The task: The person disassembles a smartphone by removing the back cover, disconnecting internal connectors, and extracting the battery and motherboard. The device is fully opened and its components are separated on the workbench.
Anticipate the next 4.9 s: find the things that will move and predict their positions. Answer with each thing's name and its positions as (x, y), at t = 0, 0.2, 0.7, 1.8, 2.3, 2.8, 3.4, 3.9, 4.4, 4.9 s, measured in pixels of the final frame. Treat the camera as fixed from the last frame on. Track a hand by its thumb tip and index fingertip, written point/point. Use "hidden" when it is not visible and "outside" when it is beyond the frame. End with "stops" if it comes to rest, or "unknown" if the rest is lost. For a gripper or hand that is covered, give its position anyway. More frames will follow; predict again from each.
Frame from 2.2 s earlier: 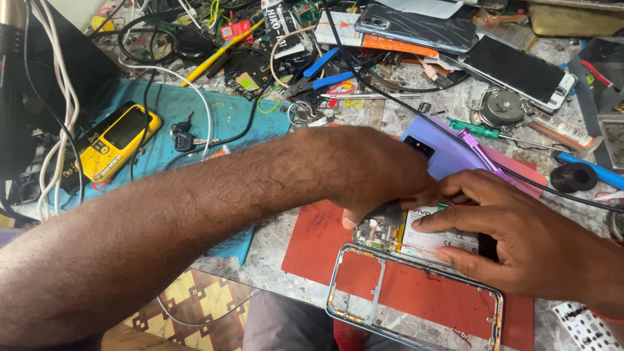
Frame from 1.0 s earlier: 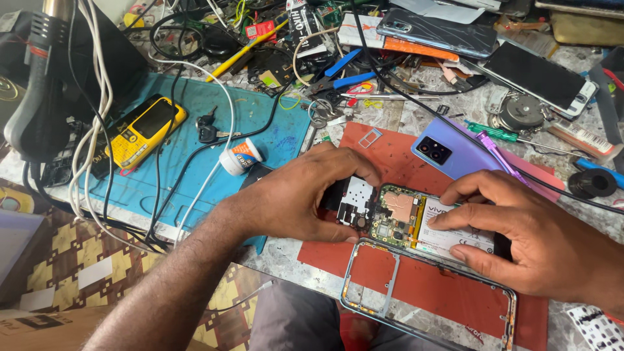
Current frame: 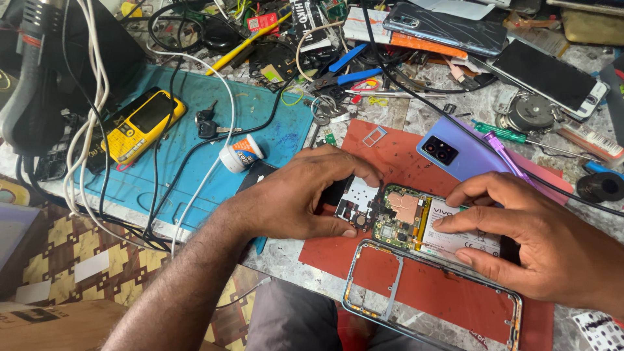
black and white motherboard cover: (358, 203) (358, 201) (359, 195) (383, 162) (411, 171) (419, 186) (417, 193) (441, 179) (442, 188) (441, 190)
tiny dark phone component: (361, 220) (360, 219) (359, 211) (390, 184) (424, 189) (434, 206) hidden hidden hidden hidden
left hand: (349, 238)/(377, 182) (353, 237)/(379, 182) (354, 228)/(386, 170) (376, 200)/(408, 121) (417, 211)/(424, 132) (413, 256)/(417, 140) (415, 260)/(418, 152) (421, 185)/(422, 157) (420, 189)/(427, 174) (420, 184)/(428, 172)
right hand: (464, 262)/(443, 231) (465, 262)/(444, 231) (466, 260)/(445, 232) (478, 215)/(482, 201) (490, 185)/(492, 172) (450, 228)/(455, 185) (433, 233)/(431, 206) (470, 197)/(463, 174) (473, 198)/(464, 176) (477, 195)/(463, 176)

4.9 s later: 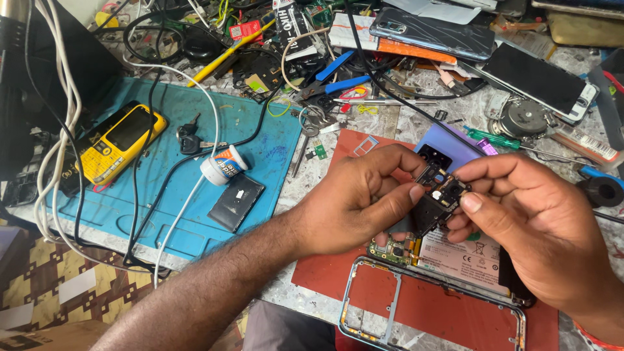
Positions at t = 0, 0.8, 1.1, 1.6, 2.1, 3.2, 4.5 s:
black and white motherboard cover: (436, 197) (439, 195) (440, 189) (435, 189) (436, 184) (430, 191) (386, 137)
left hand: (415, 192)/(422, 180) (419, 198)/(424, 176) (417, 214)/(435, 157) (415, 195)/(431, 175) (420, 199)/(433, 171) (416, 204)/(429, 185) (388, 151)/(383, 131)
right hand: (472, 201)/(457, 182) (461, 213)/(457, 189) (472, 211)/(487, 207) (461, 214)/(472, 208) (445, 232)/(458, 199) (440, 237)/(451, 220) (448, 233)/(453, 206)

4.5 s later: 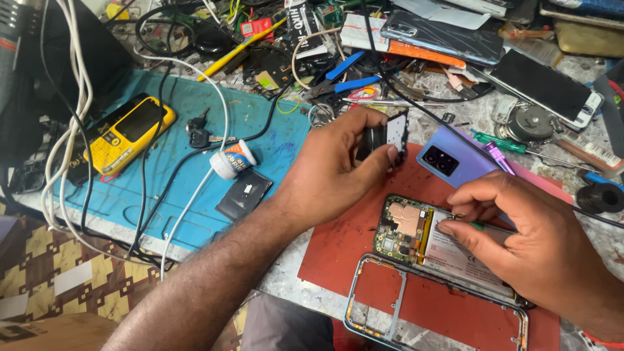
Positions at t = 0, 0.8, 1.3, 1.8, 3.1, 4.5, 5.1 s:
black and white motherboard cover: (392, 138) hidden hidden hidden (365, 152) stops
hollow phone midframe: (435, 310) (435, 310) (435, 310) (435, 310) (435, 310) (435, 310) (436, 327)
tiny dark phone component: (454, 217) (454, 228) (456, 235) (436, 227) hidden hidden hidden
left hand: (394, 152)/(389, 132) (364, 179)/(381, 173) (367, 173)/(383, 170) (387, 181)/(406, 172) (361, 279)/(389, 252) (360, 277)/(391, 254) outside/(380, 308)
right hand: (450, 236)/(455, 209) (479, 219)/(473, 209) (456, 251)/(468, 224) (448, 240)/(444, 223) (445, 237)/(406, 225) (434, 222)/(401, 224) (526, 287)/(510, 264)

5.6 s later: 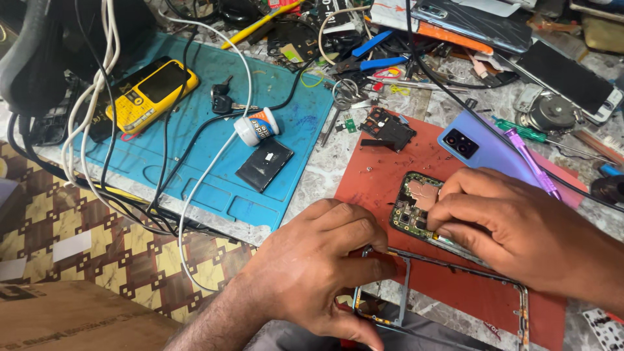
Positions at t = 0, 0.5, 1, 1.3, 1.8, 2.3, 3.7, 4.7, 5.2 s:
opened Vivo phone body with battery: (460, 226) (460, 226) (460, 226) (460, 226) (460, 226) (462, 233) (432, 234) stops
hollow phone midframe: (441, 301) (443, 299) (441, 295) (428, 257) (365, 118) stops
black loudspeaker cover: (532, 254) (532, 254) (532, 254) (532, 254) (532, 254) (532, 254) (475, 262) stops
left hand: outside/(391, 275) (384, 347)/(397, 273) (382, 329)/(395, 272) (358, 292)/(361, 225) (366, 165)/(315, 101) (419, 283)/(418, 194) (423, 275)/(415, 190) stops
right hand: (445, 238)/(434, 226) (441, 239)/(436, 226) (503, 226)/(497, 201) (511, 213)/(510, 185) (480, 231)/(498, 193) (479, 285)/(490, 197) (498, 281)/(490, 244) (483, 274)/(492, 239) (484, 267)/(468, 236)

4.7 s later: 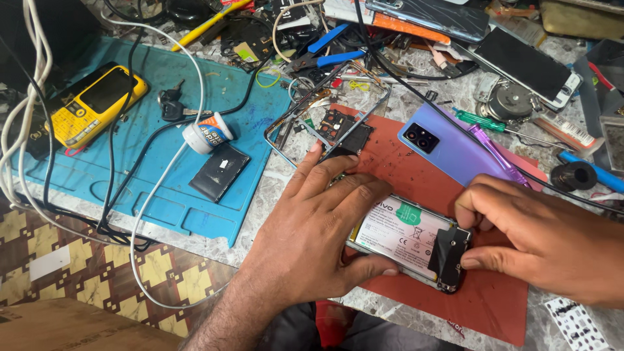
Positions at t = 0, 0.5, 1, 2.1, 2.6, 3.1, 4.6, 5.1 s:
black loudspeaker cover: (449, 254) (447, 253) (449, 254) (449, 262) (470, 257) (474, 160) stops
left hand: (397, 270)/(383, 190) (393, 270)/(384, 189) (395, 271)/(384, 190) (396, 269)/(384, 190) (392, 271)/(383, 191) (392, 273)/(379, 188) (334, 201)/(355, 157) (338, 195)/(354, 153)
right hand: (458, 264)/(467, 229) (460, 257)/(444, 227) (456, 251)/(444, 229) (451, 251)/(452, 239) (480, 234)/(473, 231) (510, 159)/(509, 139) (449, 223)/(446, 208) (395, 200)/(387, 185)

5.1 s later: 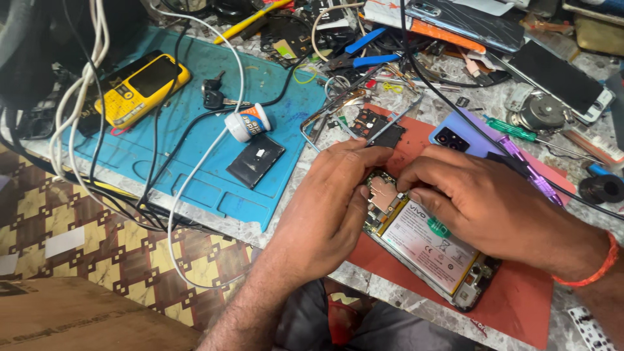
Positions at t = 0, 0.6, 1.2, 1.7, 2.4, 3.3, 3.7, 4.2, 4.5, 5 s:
opened Vivo phone body with battery: (424, 241) (424, 241) (424, 239) (414, 240) stops
left hand: (362, 192)/(382, 153) (355, 189)/(384, 155) (358, 188)/(383, 154) (355, 189)/(380, 153) (378, 199)/(384, 164) (407, 285)/(411, 185) (409, 285)/(405, 180) stops
right hand: (415, 203)/(408, 188) (413, 205)/(405, 195) (440, 221)/(440, 199) (433, 235)/(444, 214) (437, 234)/(447, 214) (440, 239)/(451, 222) (437, 235)/(446, 217) (445, 243)/(441, 227) (444, 226)/(455, 220) (435, 225)/(444, 217)

